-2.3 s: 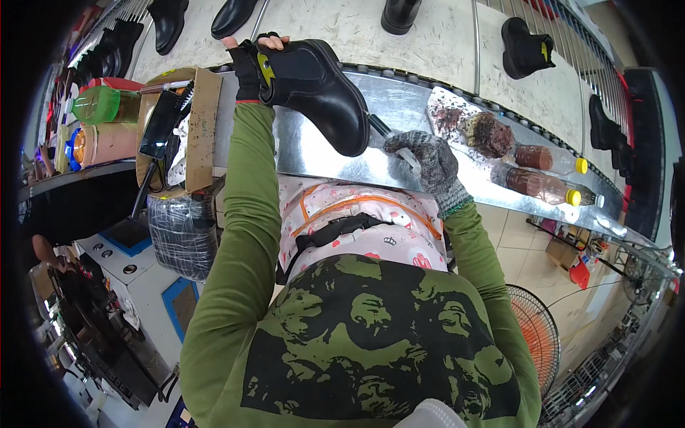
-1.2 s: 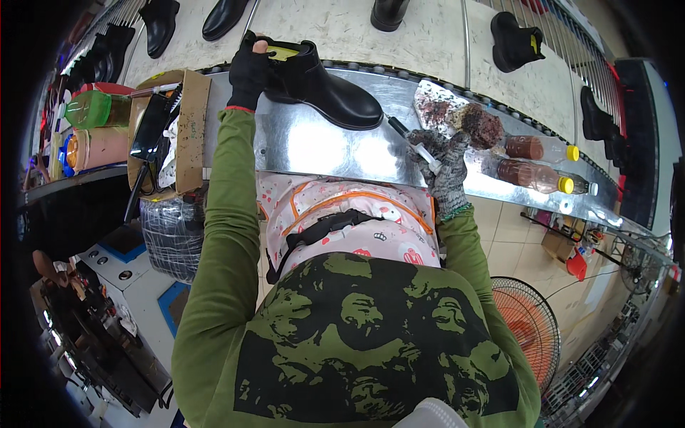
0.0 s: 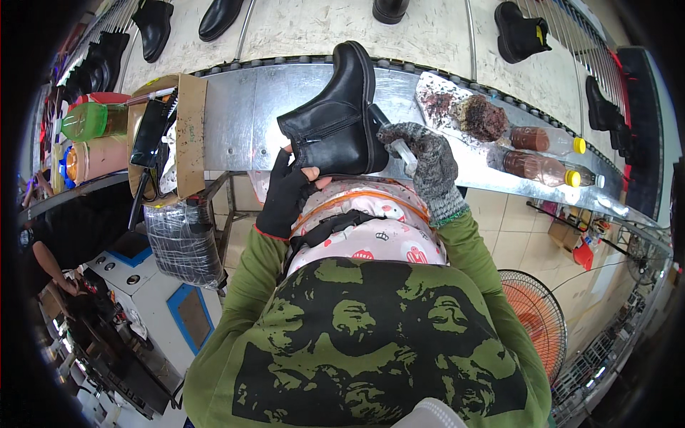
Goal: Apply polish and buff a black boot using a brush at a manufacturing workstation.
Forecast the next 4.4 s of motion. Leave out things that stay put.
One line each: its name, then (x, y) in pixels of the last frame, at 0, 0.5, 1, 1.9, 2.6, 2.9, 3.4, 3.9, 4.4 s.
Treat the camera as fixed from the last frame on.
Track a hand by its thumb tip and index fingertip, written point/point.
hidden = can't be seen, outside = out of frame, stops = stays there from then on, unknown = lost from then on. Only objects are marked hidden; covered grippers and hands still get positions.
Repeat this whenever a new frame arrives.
black ankle boot with yellow insert: (338, 120) (351, 120) (357, 109) outside outside stops
syringe-style applicator with black polish: (393, 137) (419, 168) (438, 187) (469, 159) (472, 159) (472, 159) (472, 163) (470, 154) (472, 156)
left hand: (312, 169)/(304, 145) (339, 176)/(334, 145) (355, 153)/(358, 129) outside (365, 76)/(353, 57) (360, 47)/(343, 36) (368, 37)/(353, 29) (384, 84)/(370, 57) (381, 122)/(378, 101)
right hand: (407, 147)/(389, 131) (434, 180)/(416, 160) (454, 205)/(437, 193) (455, 161)/(461, 151) (454, 161)/(461, 154) (453, 160)/(459, 153) (452, 163)/(460, 156) (459, 158)/(458, 151) (450, 159)/(461, 151)

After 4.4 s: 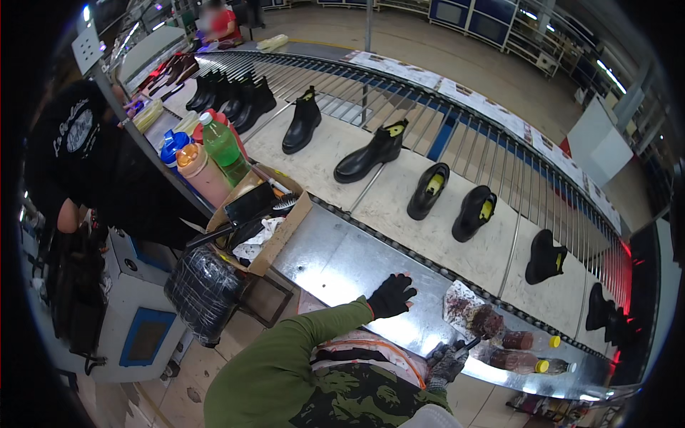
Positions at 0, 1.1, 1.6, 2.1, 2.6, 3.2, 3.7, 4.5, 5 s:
syringe-style applicator with black polish: (467, 348) hidden hidden hidden hidden hidden hidden (463, 388) (448, 347)
left hand: (410, 304)/(415, 289) (298, 350)/(299, 338) (287, 351)/(284, 348) (287, 325)/(292, 325) (344, 302)/(346, 305) (414, 283)/(412, 284) (394, 284)/(391, 281) (302, 284)/(298, 280) (396, 293)/(398, 271)
right hand: (449, 346)/(460, 342) (432, 320)/(433, 314) (405, 306)/(398, 302) (403, 368)/(402, 365) (406, 402)/(403, 404) (410, 392)/(415, 393) (425, 380)/(425, 384) (456, 383)/(455, 383) (438, 348)/(432, 346)

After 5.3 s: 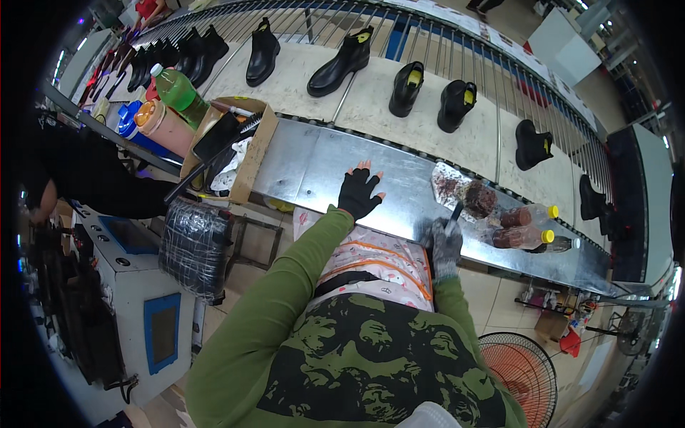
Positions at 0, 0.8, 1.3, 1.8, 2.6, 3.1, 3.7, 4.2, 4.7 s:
syringe-style applicator with black polish: (453, 219) (434, 203) (447, 209) (451, 215) stops
right hand: (436, 222)/(436, 221) (423, 206)/(436, 205) (434, 212)/(432, 213) (439, 221)/(439, 218) (457, 223)/(450, 218) (445, 221)/(448, 222) stops

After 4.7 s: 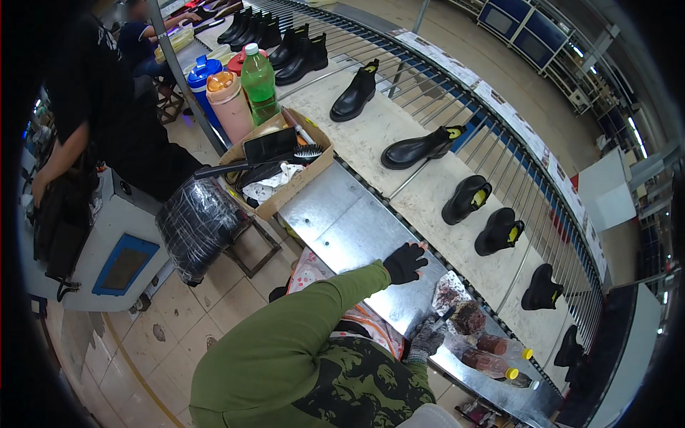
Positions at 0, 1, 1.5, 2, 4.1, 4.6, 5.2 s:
syringe-style applicator with black polish: (442, 320) (435, 317) (435, 315) (434, 317) (434, 334) (435, 333) (428, 318)
left hand: (418, 275)/(425, 261) (402, 278)/(413, 264) (402, 277)/(412, 264) (401, 278)/(411, 264) (343, 392)/(395, 374) (325, 339)/(349, 349) outside/(417, 420)
right hand: (430, 317)/(430, 319) (425, 317)/(426, 317) (425, 315)/(427, 316) (425, 316)/(426, 315) (424, 329)/(420, 326) (424, 328)/(420, 326) (413, 316)/(416, 314)

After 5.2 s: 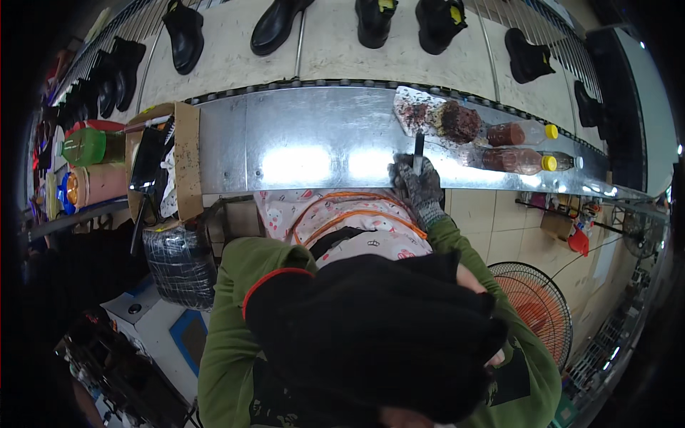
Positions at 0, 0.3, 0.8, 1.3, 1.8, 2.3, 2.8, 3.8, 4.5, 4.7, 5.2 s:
black ankle boot with yellow insert: (278, 22) (278, 22) outside (286, 24) (314, 104) (314, 127) (316, 129) (314, 130) (315, 131) (310, 132) (323, 139)
syringe-style applicator with black polish: (418, 154) (404, 123) (397, 138) (393, 135) (389, 130) (441, 171) (450, 170) (459, 161) (442, 158) (439, 162) (426, 133)
left hand: outside/(427, 393) (393, 196)/(401, 168) (300, 25)/(275, 10) (293, 48)/(276, 39) (320, 156)/(287, 122) (288, 122)/(288, 108) (297, 39)/(331, 59) (302, 41)/(329, 65) (247, 62)/(298, 97) (218, 94)/(291, 121) (230, 104)/(304, 132)
right hand: (402, 164)/(403, 158) (383, 140)/(396, 125) (378, 146)/(392, 127) (377, 147)/(388, 123) (385, 146)/(397, 130) (430, 178)/(451, 160) (442, 180)/(455, 165) (459, 170)/(465, 153) (437, 171)/(439, 165) (439, 174)/(439, 166) (440, 168)/(433, 145)

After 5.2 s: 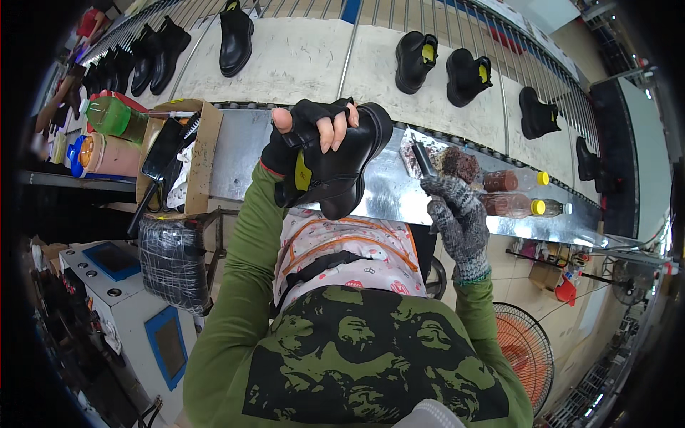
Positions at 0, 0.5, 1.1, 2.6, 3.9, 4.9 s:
black ankle boot with yellow insert: (339, 158) (340, 161) (342, 157) (300, 138) (302, 141) (313, 134)
syringe-style applicator with black polish: (427, 168) (407, 168) (409, 164) (348, 165) (365, 188) (394, 193)
left hand: (264, 111)/(321, 151) (264, 114)/(323, 155) (268, 112)/(326, 154) (222, 91)/(266, 106) (222, 91)/(263, 97) (271, 77)/(271, 81)
right hand: (436, 200)/(432, 179) (407, 213)/(405, 179) (419, 206)/(409, 174) (365, 185)/(350, 173) (385, 202)/(370, 197) (442, 186)/(396, 190)

